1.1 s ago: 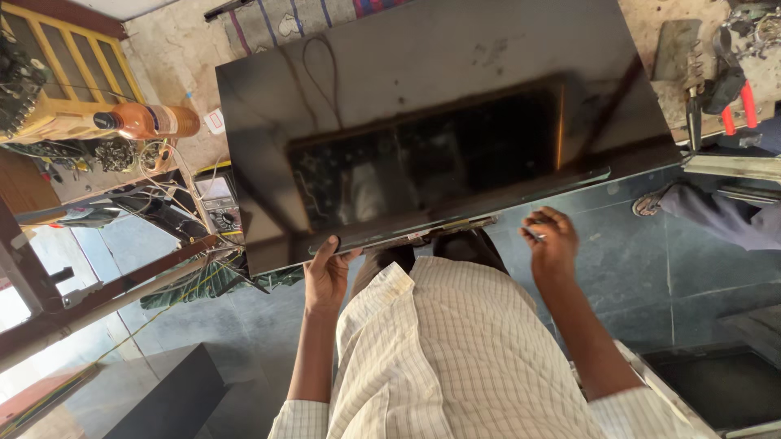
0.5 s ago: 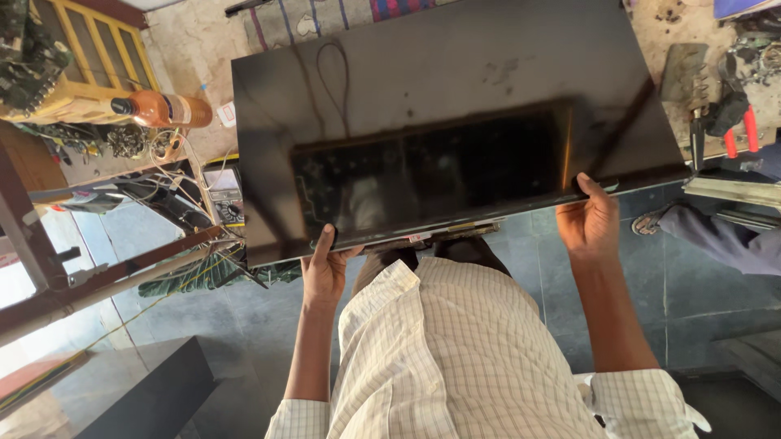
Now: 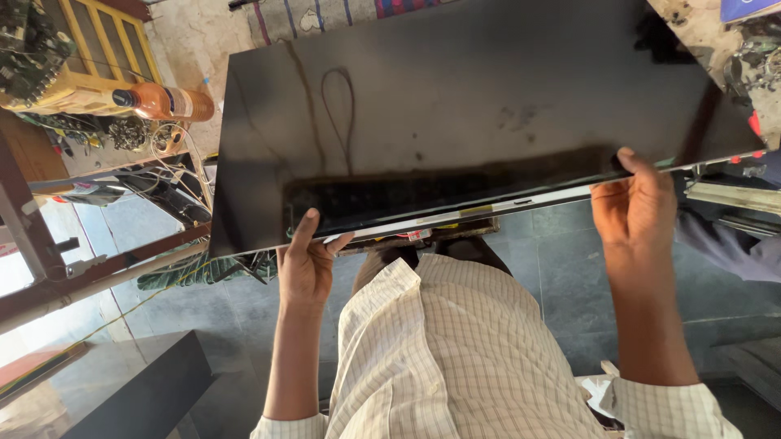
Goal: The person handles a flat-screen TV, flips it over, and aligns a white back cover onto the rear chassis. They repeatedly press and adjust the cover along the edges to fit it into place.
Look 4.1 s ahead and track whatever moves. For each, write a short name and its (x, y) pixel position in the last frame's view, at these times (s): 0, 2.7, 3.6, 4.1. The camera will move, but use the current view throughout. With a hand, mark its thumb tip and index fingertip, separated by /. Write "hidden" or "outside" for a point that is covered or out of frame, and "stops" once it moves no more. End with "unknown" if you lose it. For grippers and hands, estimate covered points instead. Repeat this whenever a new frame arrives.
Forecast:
black glossy LCD screen panel: (464, 107) outside outside outside
left hand: (313, 216)/(316, 211) outside outside outside
right hand: (625, 148)/(641, 145) outside outside outside/(602, 23)

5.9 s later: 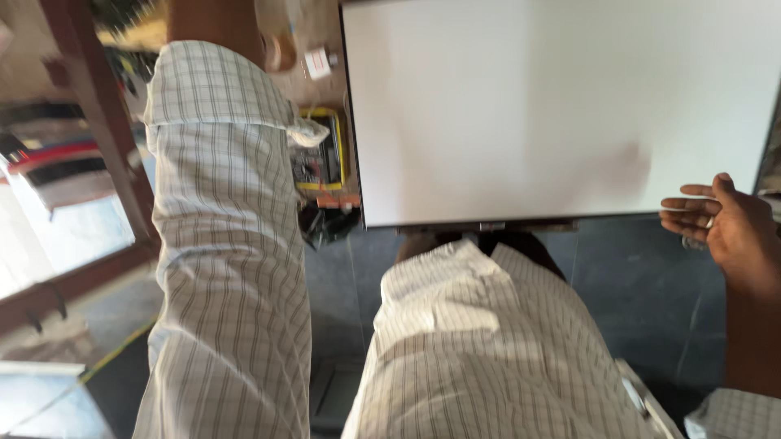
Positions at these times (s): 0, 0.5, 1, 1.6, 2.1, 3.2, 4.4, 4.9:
plain white diffuser sheets with black edge: (555, 98) (555, 98) (555, 98) (530, 138) (513, 143) (483, 125) (519, 160) (523, 193)
right hand: (720, 175)/(683, 192) (578, 278)/(574, 278) (607, 268)/(601, 269) (601, 264)/(595, 266) (630, 211)/(608, 224) (633, 224)/(622, 237) (625, 270)/(626, 276) (624, 314)/(623, 321)

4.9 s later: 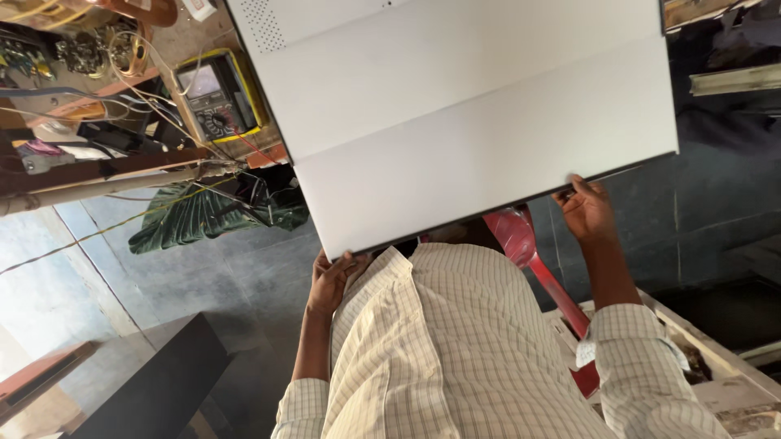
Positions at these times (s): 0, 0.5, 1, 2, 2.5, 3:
plain white diffuser sheets with black edge: (461, 116) (471, 116) (484, 139) (507, 183) (502, 179) (531, 285)
left hand: (346, 255)/(346, 249) (352, 270)/(353, 260) (361, 291)/(360, 285) (365, 335)/(369, 320) (372, 336)/(373, 331) (357, 381)/(369, 363)
right hand: (577, 179)/(578, 185) (580, 193)/(581, 197) (581, 215)/(582, 222) (620, 258)/(623, 266) (621, 261)/(623, 268) (642, 313)/(640, 314)

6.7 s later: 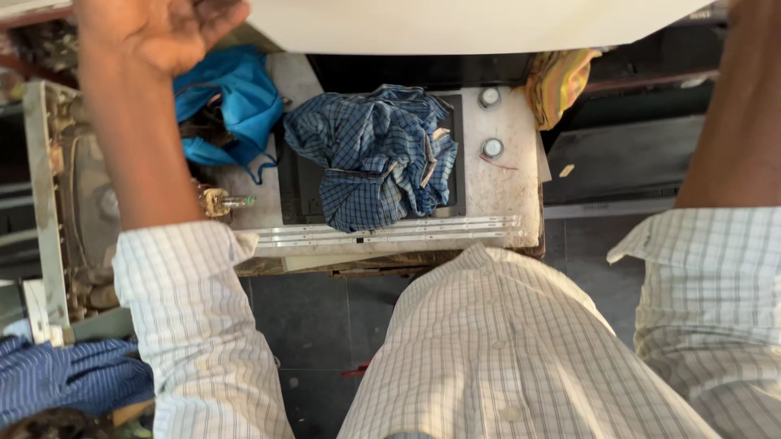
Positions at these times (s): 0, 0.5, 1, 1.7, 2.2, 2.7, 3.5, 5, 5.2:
plain white diffuser sheets with black edge: (470, 18) (404, 9) outside outside outside hidden hidden hidden hidden
red plastic chair: (470, 433) (470, 433) (470, 433) (470, 433) (470, 433) (470, 433) (469, 430) outside outside
left hand: outside outside outside (379, 144)/(384, 158) (708, 229)/(687, 241) outside outside outside outside

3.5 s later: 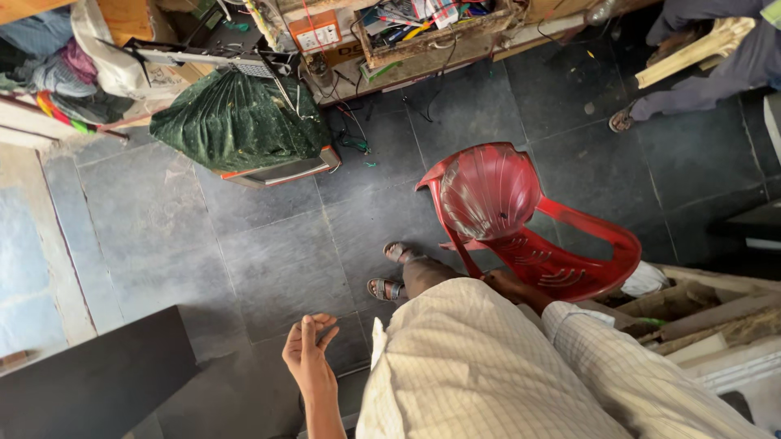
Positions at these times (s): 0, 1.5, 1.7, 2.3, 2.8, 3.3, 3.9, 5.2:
red plastic chair: (512, 219) (527, 167) (523, 154) (510, 85) hidden hidden hidden hidden
left hand: (308, 318)/(322, 324) (390, 72)/(390, 72) outside outside outside outside outside outside
right hand: (478, 277)/(482, 283) (501, 179)/(499, 178) (499, 156)/(494, 157) (506, 72)/(505, 74) outside outside outside outside

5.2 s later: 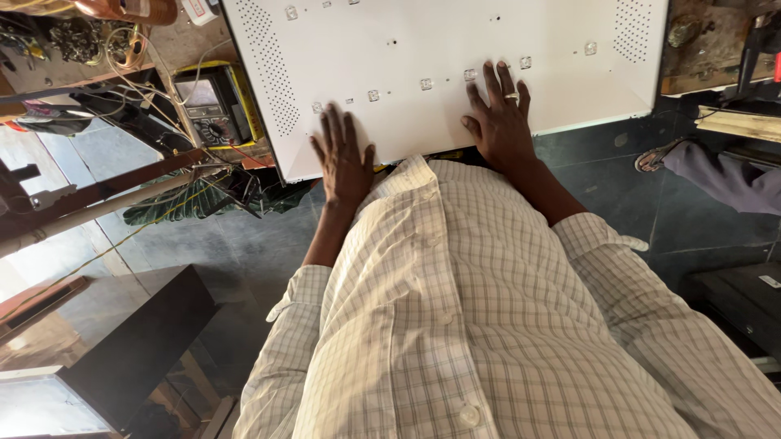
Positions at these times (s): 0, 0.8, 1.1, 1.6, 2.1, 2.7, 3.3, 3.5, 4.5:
left hand: (372, 144)/(345, 111) (314, 159)/(290, 138) (335, 165)/(321, 143) (369, 165)/(363, 143) (370, 165)/(366, 143) (376, 166)/(373, 145) (382, 166)/(381, 146) (382, 165)/(380, 145) (410, 160)/(407, 136)
right hand: (463, 120)/(471, 85) (589, 119)/(605, 103) (649, 135)/(661, 122) (643, 127)/(662, 111) (647, 126)/(661, 113) (665, 118)/(661, 112) (642, 109)/(641, 107) (643, 108)/(640, 106) (614, 100)/(613, 108)

